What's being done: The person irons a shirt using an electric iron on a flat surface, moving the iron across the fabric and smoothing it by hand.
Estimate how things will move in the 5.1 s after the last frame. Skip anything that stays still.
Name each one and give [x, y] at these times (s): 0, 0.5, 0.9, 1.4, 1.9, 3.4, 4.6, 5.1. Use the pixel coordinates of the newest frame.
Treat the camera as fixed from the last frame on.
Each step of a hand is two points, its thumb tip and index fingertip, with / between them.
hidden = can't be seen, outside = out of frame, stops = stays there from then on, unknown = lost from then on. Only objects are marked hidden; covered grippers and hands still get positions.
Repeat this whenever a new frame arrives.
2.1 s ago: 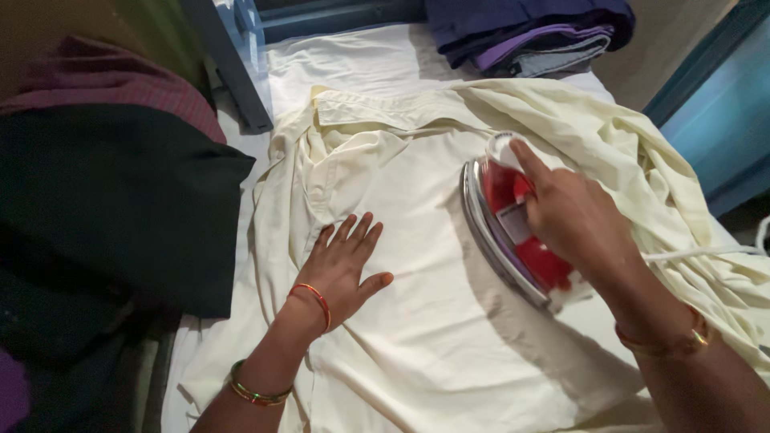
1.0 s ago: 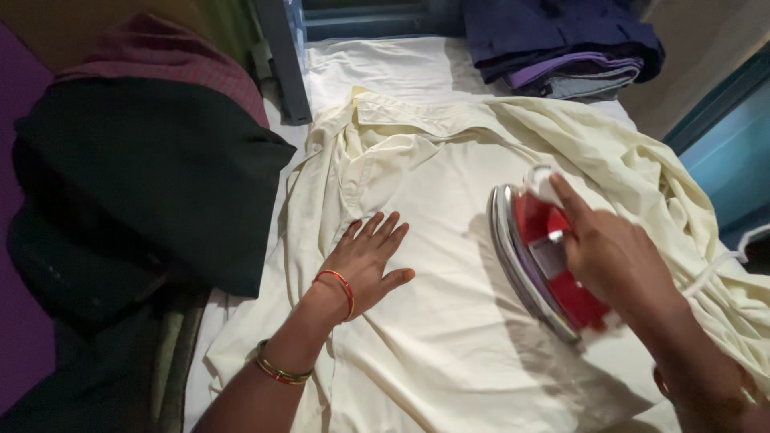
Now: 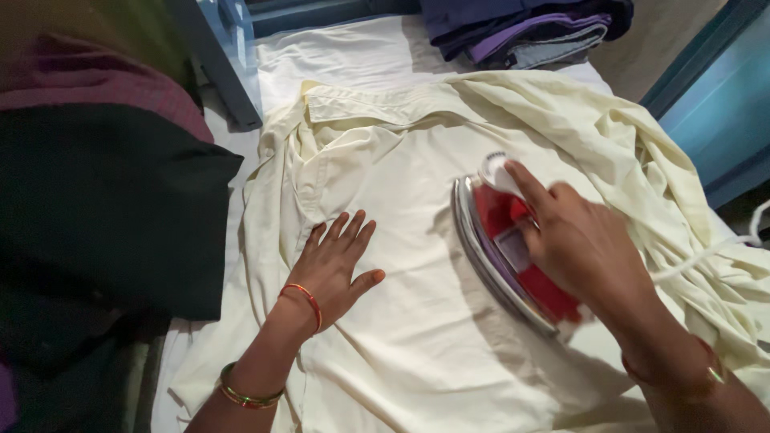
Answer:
red and white electric iron: [514, 250] [474, 176] [478, 183] [546, 296] [558, 331] [464, 264] [423, 267] [390, 227]
left hand: [381, 273]/[369, 222] [383, 274]/[371, 221] [384, 273]/[372, 222] [382, 273]/[371, 221] [382, 272]/[370, 220] [383, 271]/[363, 219] [346, 261]/[344, 211] [337, 263]/[333, 214]
right hand: [522, 222]/[511, 165] [486, 141]/[474, 87] [498, 152]/[474, 93] [555, 273]/[532, 203] [574, 311]/[547, 242] [489, 243]/[450, 176] [445, 246]/[402, 182] [409, 201]/[374, 139]

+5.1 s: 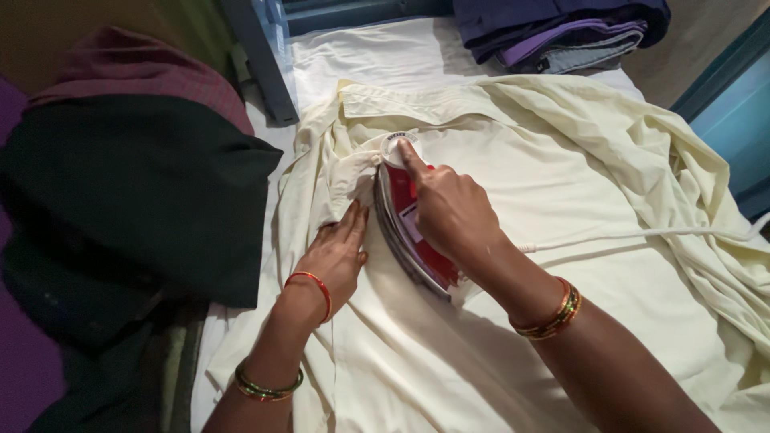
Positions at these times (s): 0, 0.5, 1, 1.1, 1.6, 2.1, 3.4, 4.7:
red and white electric iron: [417, 223] [476, 316] [542, 384] [532, 376] [440, 317] [431, 306] [470, 281] [564, 355]
left hand: [363, 255]/[361, 209] [358, 255]/[358, 210] [358, 254]/[359, 210] [356, 253]/[359, 210] [344, 230]/[350, 193] [342, 229]/[348, 201] [374, 285]/[358, 193] [356, 248]/[354, 198]
right hand: [437, 198]/[406, 136] [500, 303]/[450, 231] [586, 416]/[512, 317] [569, 402]/[495, 308] [456, 301]/[384, 252] [441, 288]/[379, 236] [485, 265]/[429, 208] [598, 349]/[558, 268]

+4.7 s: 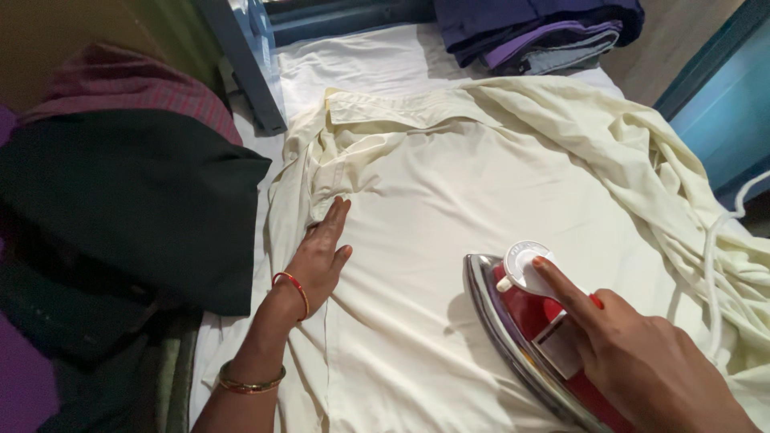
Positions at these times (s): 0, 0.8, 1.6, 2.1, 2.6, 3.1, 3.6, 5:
red and white electric iron: [555, 344] [469, 188] [554, 287] [567, 287] [516, 178] [511, 166] [577, 272] [556, 147]
left hand: [349, 249]/[345, 199] [350, 248]/[349, 200] [354, 251]/[350, 202] [355, 252]/[352, 205] [354, 253]/[350, 205] [354, 252]/[351, 207] [385, 242]/[375, 192] [450, 268]/[439, 217]
right hand: [586, 337]/[546, 260] [490, 163]/[465, 105] [568, 262]/[549, 199] [582, 259]/[568, 196] [542, 146]/[522, 91] [533, 136]/[513, 87] [599, 248]/[569, 187] [588, 123]/[561, 64]

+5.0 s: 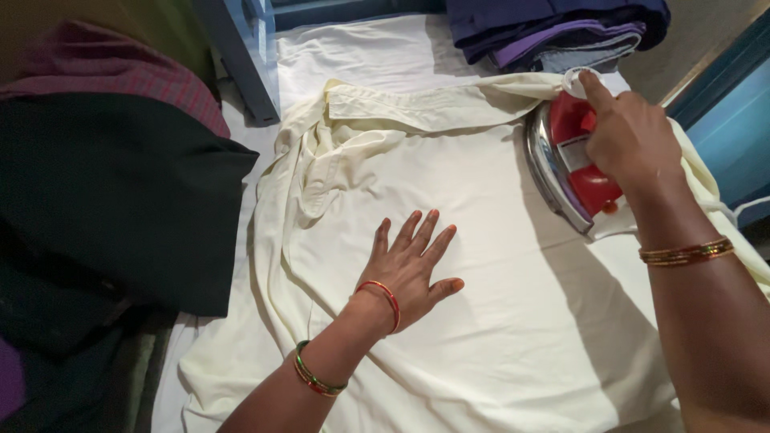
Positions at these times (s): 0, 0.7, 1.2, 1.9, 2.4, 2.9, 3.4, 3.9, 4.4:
red and white electric iron: [575, 159] [664, 311] [664, 324] [551, 165] [556, 185] [613, 309] [574, 275] [508, 178] [514, 195]
right hand: [611, 136]/[586, 72] [698, 284]/[671, 216] [693, 301]/[658, 236] [583, 135]/[563, 75] [588, 160]/[575, 94] [644, 289]/[602, 220] [613, 252]/[566, 184] [536, 145]/[511, 89] [541, 166]/[520, 104]

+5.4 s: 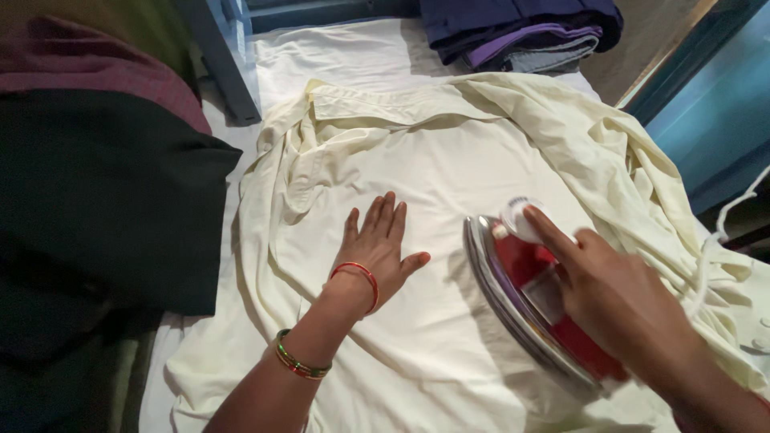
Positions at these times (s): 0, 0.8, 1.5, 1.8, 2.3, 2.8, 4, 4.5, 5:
red and white electric iron: [543, 298] [450, 170] [523, 298] [550, 334] [472, 250] [419, 184] [503, 340] [411, 269] [394, 259]
left hand: [427, 254]/[400, 202] [426, 253]/[399, 201] [421, 248]/[395, 199] [406, 239]/[379, 193] [367, 285]/[355, 233] [359, 310]/[353, 231] [352, 305]/[347, 227] [296, 215]/[304, 202] [301, 193]/[316, 179]
right hand: [566, 270]/[532, 211] [471, 139]/[447, 85] [549, 279]/[502, 212] [569, 325]/[531, 251] [499, 227]/[453, 166] [439, 147]/[405, 96] [536, 332]/[477, 262] [424, 242]/[368, 191] [408, 231]/[353, 184]

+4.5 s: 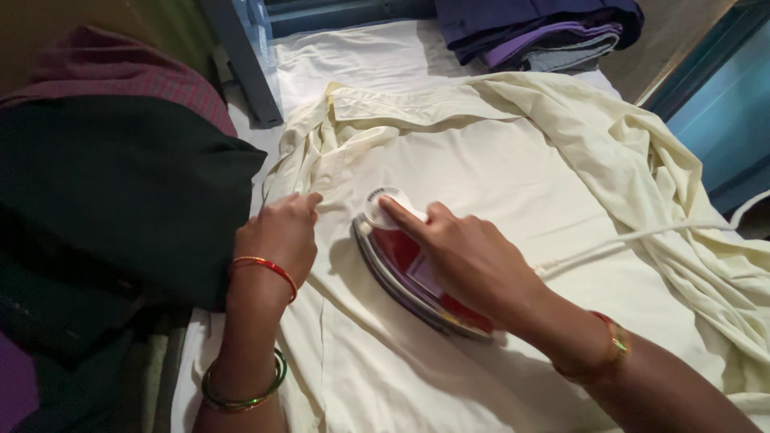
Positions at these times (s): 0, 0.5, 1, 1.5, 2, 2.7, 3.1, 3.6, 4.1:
red and white electric iron: [423, 268] [406, 258] [511, 336] [494, 293] [430, 199] [471, 238] [561, 335] [535, 294] [477, 186]
left hand: [310, 214]/[319, 201] [315, 193]/[330, 179] [383, 214]/[390, 204] [400, 240]/[386, 195] [396, 242]/[379, 199] [395, 239]/[382, 201] [395, 242]/[383, 203] [427, 263]/[401, 210] [426, 263]/[402, 210]
right hand: [436, 241]/[381, 191] [420, 231]/[366, 184] [540, 329]/[480, 262] [521, 276]/[468, 203] [449, 158]/[417, 113] [491, 203]/[454, 151] [591, 324]/[548, 245] [573, 272]/[518, 206] [499, 154]/[471, 99]

